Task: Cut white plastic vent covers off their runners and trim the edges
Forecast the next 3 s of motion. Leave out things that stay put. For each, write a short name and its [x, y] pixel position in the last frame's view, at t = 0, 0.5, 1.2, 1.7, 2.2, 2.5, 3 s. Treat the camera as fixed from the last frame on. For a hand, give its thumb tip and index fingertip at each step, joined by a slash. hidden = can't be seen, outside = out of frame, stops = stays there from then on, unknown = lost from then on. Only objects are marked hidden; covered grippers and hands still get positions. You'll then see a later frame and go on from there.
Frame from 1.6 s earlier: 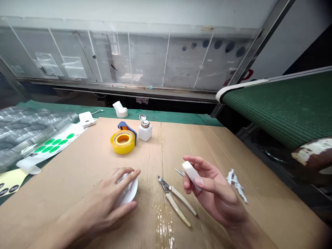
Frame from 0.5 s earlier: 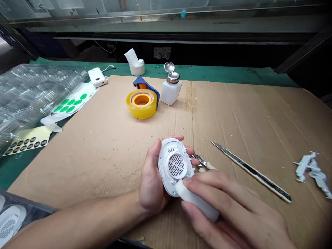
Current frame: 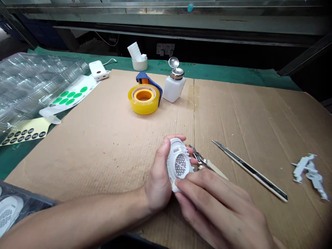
white oval vent cover: [179, 165] [180, 167] [181, 168] [182, 168] [179, 168] [182, 171] [179, 174]
white eraser block: [177, 187] [175, 189] hidden hidden [207, 188] [255, 165] [241, 154]
left hand: [169, 135]/[183, 140] [171, 137]/[184, 142] [172, 138]/[185, 144] [173, 137]/[186, 143] [165, 135]/[192, 142] [163, 135]/[201, 145] [161, 136]/[201, 147]
right hand: [186, 190]/[174, 191] [185, 195]/[173, 195] [189, 198]/[176, 196] [189, 195]/[177, 193] [216, 191]/[207, 183] [252, 161]/[257, 148] [251, 149]/[251, 138]

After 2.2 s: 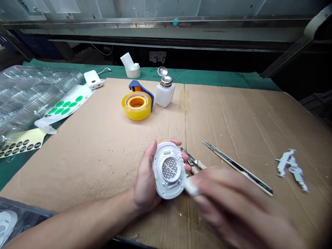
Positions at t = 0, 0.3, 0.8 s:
white eraser block: [191, 187] [231, 163] [221, 154]
left hand: [156, 139]/[180, 145] [155, 140]/[189, 147] [153, 140]/[188, 148]
right hand: [200, 188]/[191, 182] [229, 159]/[232, 147] [227, 149]/[229, 138]

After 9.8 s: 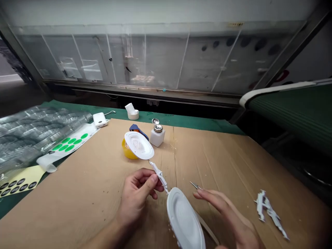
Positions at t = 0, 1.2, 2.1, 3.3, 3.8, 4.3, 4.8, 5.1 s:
white oval vent cover: [139, 145] [131, 155] [131, 159] [138, 183] [141, 181] [139, 177] [136, 174] [132, 169]
white oval vent cover: [185, 220] [199, 229] [200, 220] [211, 227] [208, 225] [197, 179] [191, 152] [132, 102]
white plastic runner: [159, 176] [155, 181] [156, 181] [180, 206] [179, 205] [167, 179] [159, 162] [131, 137]
cream-handled cutting pliers: [206, 228] [206, 228] [206, 228] [206, 228] [206, 228] [206, 228] [206, 228] [199, 219]
left hand: [160, 176]/[158, 180] [161, 187]/[155, 179] [162, 188]/[157, 177] [182, 203]/[178, 201] [180, 203]/[178, 203] [183, 241]/[190, 218] [144, 187]/[145, 160] [145, 169]/[135, 152]
right hand: [216, 243]/[201, 200] [239, 195]/[213, 200] [224, 204]/[220, 224] [191, 215]/[194, 205] unknown

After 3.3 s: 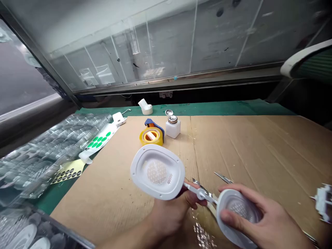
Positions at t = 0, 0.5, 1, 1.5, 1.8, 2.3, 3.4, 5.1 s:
white oval vent cover: [157, 172] [159, 169] [157, 166] [155, 164] [150, 159] [156, 160] [187, 190] [187, 193]
white oval vent cover: [240, 217] [234, 214] [219, 167] [210, 139] [141, 97] [152, 99] [296, 154] [322, 215]
white plastic runner: [201, 194] [199, 193] [185, 168] [175, 152] [146, 130] [154, 135] [204, 180] [217, 198]
cream-handled cutting pliers: [209, 204] [209, 204] [209, 204] [209, 204] [222, 207] [215, 198] [218, 214] [214, 213]
left hand: [202, 191]/[199, 189] [200, 190]/[199, 191] [205, 226]/[213, 206] [164, 176]/[162, 151] [162, 159]/[151, 144] [170, 164]/[157, 144] [213, 232]/[195, 167] [206, 220]/[198, 168]

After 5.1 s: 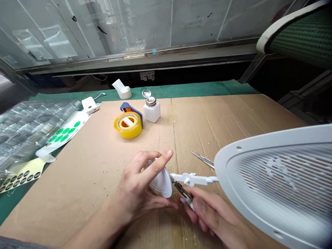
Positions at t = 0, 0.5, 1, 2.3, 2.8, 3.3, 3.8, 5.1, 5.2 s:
white oval vent cover: [160, 180] [120, 227] [87, 194] [100, 179] stops
white oval vent cover: [283, 183] [237, 183] [148, 200] [151, 170] [135, 167] [140, 161] [168, 173] [165, 180] [163, 180]
white plastic runner: [190, 180] [151, 204] [125, 244] [196, 169] [179, 165] [173, 155] [180, 179] [189, 174] [187, 171]
cream-handled cutting pliers: [186, 196] [185, 213] [183, 241] [223, 168] [219, 162] [225, 161] [194, 202] [191, 202] [190, 203]
left hand: [179, 201]/[172, 152] outside/[136, 183] [96, 217]/[100, 169] [165, 183]/[150, 146] [166, 188]/[142, 146] [154, 177]/[147, 141] [170, 190]/[161, 153] [172, 196]/[166, 156] [171, 195]/[165, 157]

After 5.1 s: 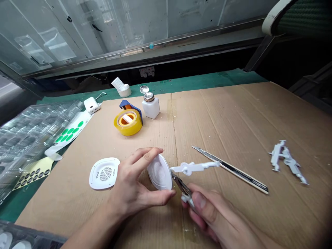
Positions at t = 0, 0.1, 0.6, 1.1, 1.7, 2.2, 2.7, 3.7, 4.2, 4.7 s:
white oval vent cover: [105, 174] [105, 174] [105, 174] [105, 174] [105, 174] [113, 176] [124, 181] [158, 195] [167, 207] [167, 210]
white oval vent cover: [160, 173] [159, 173] [159, 172] [116, 152] [46, 164] [100, 175] hidden hidden hidden hidden
white plastic runner: [188, 168] [187, 165] [157, 179] [143, 163] [129, 147] [138, 150] [275, 162] [260, 153] stops
cream-handled cutting pliers: [187, 194] [186, 195] [194, 183] [185, 182] hidden hidden [193, 184] stops
slim utility knife: [231, 169] [231, 169] [231, 169] [231, 169] [231, 169] [231, 169] [231, 169] [207, 161] [227, 178] [226, 180]
left hand: [170, 189]/[163, 151] [170, 189]/[163, 152] [169, 187]/[162, 150] [88, 141]/[122, 129] outside/[72, 131] [101, 189]/[115, 162] unknown
right hand: [189, 190]/[198, 216] [189, 189]/[193, 219] [199, 170]/[185, 195] [185, 182]/[187, 168] [135, 190]/[131, 169] [148, 153]/[150, 147] [247, 151]/[245, 146] [215, 166]/[202, 161] [200, 192]/[203, 189] [198, 194]/[203, 191]

